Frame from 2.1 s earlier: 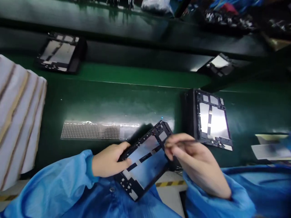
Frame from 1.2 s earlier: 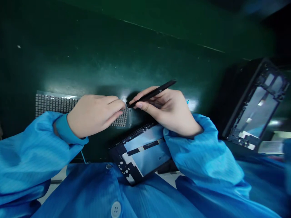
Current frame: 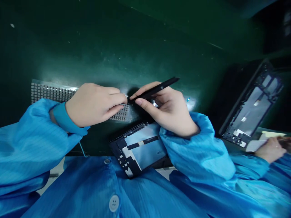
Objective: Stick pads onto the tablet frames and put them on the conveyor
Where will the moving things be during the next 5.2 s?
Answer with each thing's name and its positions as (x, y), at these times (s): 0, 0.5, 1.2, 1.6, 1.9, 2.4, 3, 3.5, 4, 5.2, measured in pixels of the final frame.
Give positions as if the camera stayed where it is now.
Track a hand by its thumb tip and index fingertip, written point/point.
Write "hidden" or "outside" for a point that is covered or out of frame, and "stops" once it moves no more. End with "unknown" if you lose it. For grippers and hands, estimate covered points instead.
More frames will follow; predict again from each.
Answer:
black tweezers: (154, 90) (183, 110) (176, 127) (153, 95) (179, 96) (196, 124) (152, 96) (205, 108) (199, 124) (223, 144)
black tablet frame with silver panel: (146, 143) (146, 143) (146, 143) (146, 143) (146, 143) (146, 143) (146, 143) (146, 143) (146, 143) (165, 145)
left hand: (121, 104)/(120, 105) (121, 103)/(122, 104) (121, 103)/(123, 103) (121, 103)/(121, 104) (122, 102)/(119, 103) (122, 102)/(120, 102) (121, 102)/(121, 103) (120, 102)/(121, 102) (122, 100)/(121, 101) (132, 130)/(121, 120)
right hand: (131, 100)/(132, 96) (148, 114)/(151, 110) (139, 125)/(137, 121) (132, 104)/(130, 101) (151, 104)/(150, 100) (167, 120)/(169, 116) (131, 105)/(129, 102) (172, 105)/(173, 104) (170, 118)/(171, 116) (201, 141)/(199, 138)

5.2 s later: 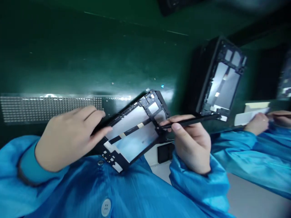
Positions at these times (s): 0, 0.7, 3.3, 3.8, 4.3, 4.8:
black tweezers: (189, 122) (193, 137) (218, 145) (119, 96) (118, 95) (127, 134)
black tablet frame with silver panel: (133, 131) (140, 131) hidden hidden hidden hidden
left hand: (109, 125)/(102, 118) (119, 141)/(111, 121) unknown
right hand: (172, 122)/(171, 120) (172, 134)/(174, 133) (211, 151)/(192, 144) (108, 103)/(107, 102) (107, 103)/(109, 102) (115, 133)/(112, 131)

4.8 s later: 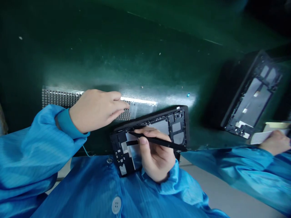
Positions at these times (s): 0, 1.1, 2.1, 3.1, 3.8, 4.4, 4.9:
black tweezers: (158, 141) (166, 107) (156, 109) (195, 129) (150, 111) (200, 125) (179, 114)
right hand: (141, 138)/(141, 136) (144, 116)/(144, 113) (138, 114)/(135, 111) (172, 125)/(173, 122) (137, 115)/(133, 113) (179, 120)/(182, 117) (154, 119)/(151, 114)

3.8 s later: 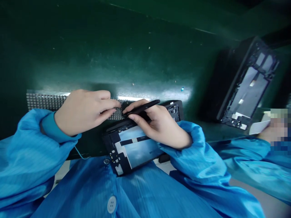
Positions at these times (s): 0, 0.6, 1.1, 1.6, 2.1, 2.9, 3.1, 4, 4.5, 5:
black tweezers: (141, 108) (193, 120) (169, 110) (141, 111) (219, 157) (199, 164) (214, 181) hidden hidden outside
black tablet frame with silver panel: (142, 140) (142, 140) (142, 140) (142, 140) (148, 141) (154, 141) (149, 139) hidden hidden hidden
black tablet frame with silver panel: hidden hidden hidden hidden hidden hidden hidden outside outside (161, 120)
left hand: (113, 106)/(117, 107) (115, 107)/(116, 106) (113, 107)/(117, 106) (113, 107)/(117, 107) (129, 128)/(121, 108) (138, 145)/(128, 114) (135, 143)/(126, 116) (127, 124)/(125, 121) (131, 107)/(134, 94) (146, 117)/(144, 92)
right hand: (128, 114)/(124, 112) (172, 117)/(174, 113) (145, 117)/(141, 112) (127, 117)/(124, 115) (197, 149)/(197, 147) (182, 156)/(190, 156) (187, 168)/(183, 168) outside outside outside/(252, 196)

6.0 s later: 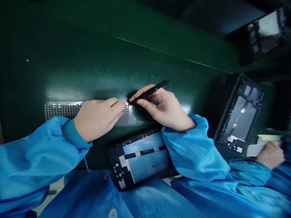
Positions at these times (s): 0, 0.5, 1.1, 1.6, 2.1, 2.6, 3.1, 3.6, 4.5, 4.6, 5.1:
black tweezers: (149, 92) (156, 156) (159, 115) (148, 103) (164, 153) (162, 119) (148, 106) (193, 140) (149, 107) (149, 107) (203, 134)
left hand: (120, 111)/(118, 108) (118, 119)/(118, 118) (120, 119)/(116, 117) (119, 119)/(117, 116) (119, 118)/(120, 112) (117, 117)/(118, 113) (116, 118)/(117, 114) (119, 117)/(118, 112) stops
right hand: (132, 99)/(131, 98) (141, 153)/(141, 150) (135, 123)/(133, 120) (131, 110)/(130, 109) (144, 148)/(144, 146) (139, 125)/(135, 121) (133, 113)/(129, 111) (177, 135)/(178, 131) (134, 115)/(130, 112) (134, 115)/(130, 113) (175, 127)/(175, 126)

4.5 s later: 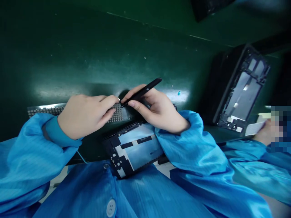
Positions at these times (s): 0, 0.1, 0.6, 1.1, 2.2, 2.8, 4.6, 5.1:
black tweezers: (142, 92) (141, 92) (200, 116) (190, 123) (215, 120) (208, 159) hidden (159, 84)
black tablet frame with silver panel: (138, 147) (138, 147) (138, 147) (138, 147) (138, 147) (146, 141) hidden hidden
black tablet frame with silver panel: hidden hidden hidden hidden hidden hidden outside (129, 33)
left hand: (112, 108)/(112, 104) (112, 108)/(111, 105) (111, 107)/(112, 103) (111, 106)/(111, 104) (117, 119)/(116, 109) (137, 152)/(122, 120) (120, 118)/(118, 120) (98, 61)/(111, 63)
right hand: (126, 103)/(123, 101) (125, 103)/(122, 102) (170, 112)/(170, 110) (166, 119)/(166, 118) (192, 122)/(186, 119) (187, 152)/(188, 151) outside (173, 36)/(178, 55)

